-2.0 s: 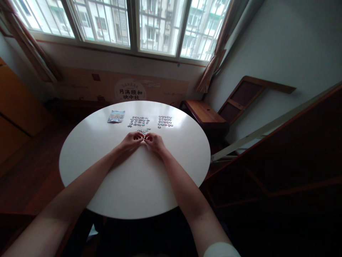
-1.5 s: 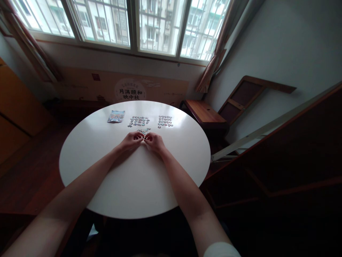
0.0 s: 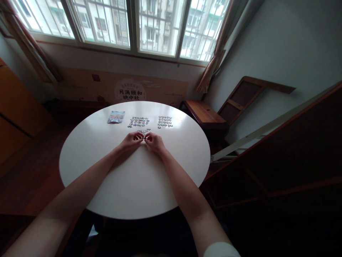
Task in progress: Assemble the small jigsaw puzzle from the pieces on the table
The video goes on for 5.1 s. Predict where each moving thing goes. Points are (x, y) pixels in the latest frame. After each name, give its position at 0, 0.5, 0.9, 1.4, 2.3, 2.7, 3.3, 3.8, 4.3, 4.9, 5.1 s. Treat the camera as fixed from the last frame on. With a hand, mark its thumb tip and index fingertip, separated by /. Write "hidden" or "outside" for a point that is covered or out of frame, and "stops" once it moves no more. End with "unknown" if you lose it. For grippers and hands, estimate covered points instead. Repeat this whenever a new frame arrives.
small jigsaw piece: (144, 138) (144, 138) (144, 138) (143, 138) (143, 138) (144, 138) (144, 138) (143, 138) (144, 136) (142, 136) (136, 134)
left hand: (144, 140)/(144, 138) (145, 140)/(144, 137) (145, 140)/(145, 138) (145, 139)/(145, 138) (145, 140)/(145, 138) (145, 140)/(145, 138) (145, 140)/(145, 138) (144, 140)/(145, 138) (144, 138)/(144, 137) (142, 135)/(142, 135) (135, 132)/(136, 132)

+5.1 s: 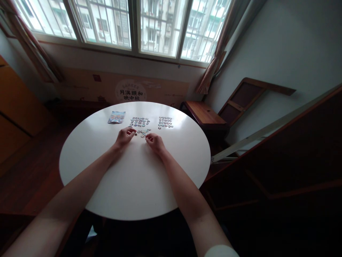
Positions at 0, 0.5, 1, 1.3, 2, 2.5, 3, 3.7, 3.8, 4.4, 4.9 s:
left hand: (135, 133)/(137, 132) (134, 135)/(134, 134) (136, 137)/(136, 138) (136, 135)/(136, 132) (138, 137)/(136, 131) (138, 137)/(136, 131) (140, 137)/(136, 129) (144, 142)/(145, 137) (144, 142)/(146, 137) (144, 142)/(146, 137) (142, 138)/(143, 136)

